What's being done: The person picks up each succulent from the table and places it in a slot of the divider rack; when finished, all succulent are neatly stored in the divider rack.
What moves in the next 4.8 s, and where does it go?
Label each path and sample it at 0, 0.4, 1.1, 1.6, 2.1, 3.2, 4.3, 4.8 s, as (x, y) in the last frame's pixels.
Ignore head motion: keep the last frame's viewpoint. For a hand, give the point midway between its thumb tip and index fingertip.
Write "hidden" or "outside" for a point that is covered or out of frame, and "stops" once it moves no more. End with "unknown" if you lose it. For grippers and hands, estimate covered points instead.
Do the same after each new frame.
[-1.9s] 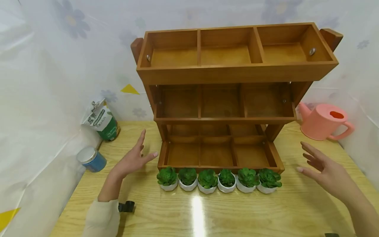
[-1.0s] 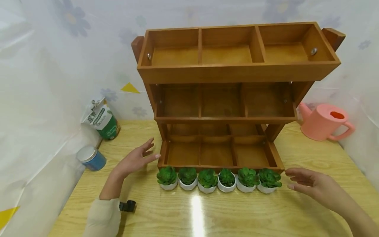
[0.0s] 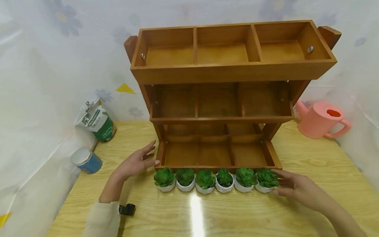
green succulent in white pot: (266, 180) (266, 181) (267, 181) (273, 177) (277, 162) (260, 150) (247, 149) (246, 149)
right hand: (272, 180) (271, 181) (270, 180) (278, 175) (284, 162) (266, 148) (253, 148) (251, 149)

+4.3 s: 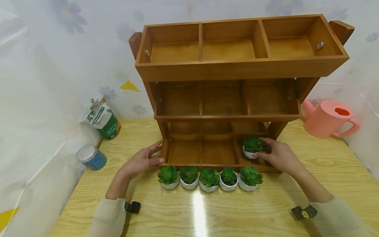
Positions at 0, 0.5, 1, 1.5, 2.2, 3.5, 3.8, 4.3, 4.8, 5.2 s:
green succulent in white pot: (250, 178) (250, 178) (250, 178) (250, 178) (250, 178) (250, 178) (250, 180) (251, 180) (255, 179) (259, 172)
right hand: (258, 147) (256, 147) (258, 148) (262, 147) (275, 157) (257, 177) (255, 178) (251, 180) (257, 178) (262, 170)

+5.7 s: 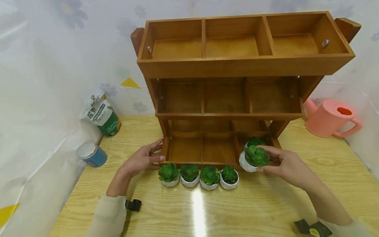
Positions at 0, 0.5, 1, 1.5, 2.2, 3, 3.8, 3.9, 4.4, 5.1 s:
green succulent in white pot: (254, 159) (242, 149) (230, 146) (218, 145) stops
right hand: (258, 158) (245, 148) (234, 145) (222, 144) (219, 145) (227, 142) (243, 158) (245, 161) (246, 172) (238, 175)

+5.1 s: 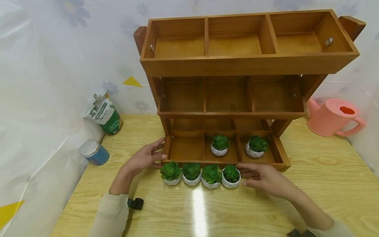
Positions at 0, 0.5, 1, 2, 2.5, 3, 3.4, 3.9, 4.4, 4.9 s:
small dark succulent in round white pot: (231, 176) (231, 177) (231, 179) (232, 179) (233, 180) (236, 176) (236, 175) (235, 174) (229, 166) (221, 159)
right hand: (240, 174) (237, 174) (234, 177) (231, 179) (233, 178) (237, 176) (239, 173) (237, 173) (232, 165) (224, 158)

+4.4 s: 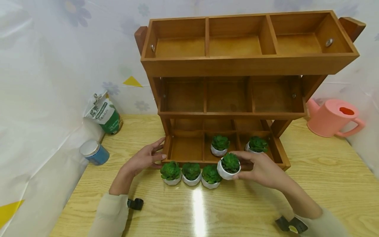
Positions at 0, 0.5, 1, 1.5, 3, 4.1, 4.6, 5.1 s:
small dark succulent in round white pot: (229, 167) (221, 160) (210, 150) (199, 145) (183, 146) stops
right hand: (232, 165) (224, 158) (212, 149) (200, 144) (184, 146) (185, 144) (188, 140) (207, 149)

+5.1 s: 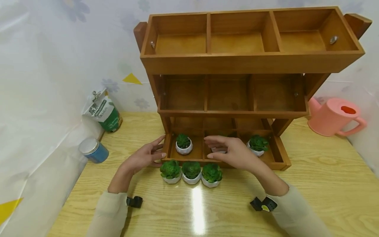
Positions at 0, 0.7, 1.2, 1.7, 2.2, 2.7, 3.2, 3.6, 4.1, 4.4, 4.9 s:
green succulent in white pot: (211, 175) (211, 175) (211, 175) (211, 175) (211, 175) (211, 176) (211, 177) (214, 175) (220, 168) (227, 161) (242, 150)
right hand: (207, 148) (224, 164) (223, 169) (219, 172) (218, 175) (213, 176) (212, 177) (215, 175) (223, 167) (229, 161) (246, 149)

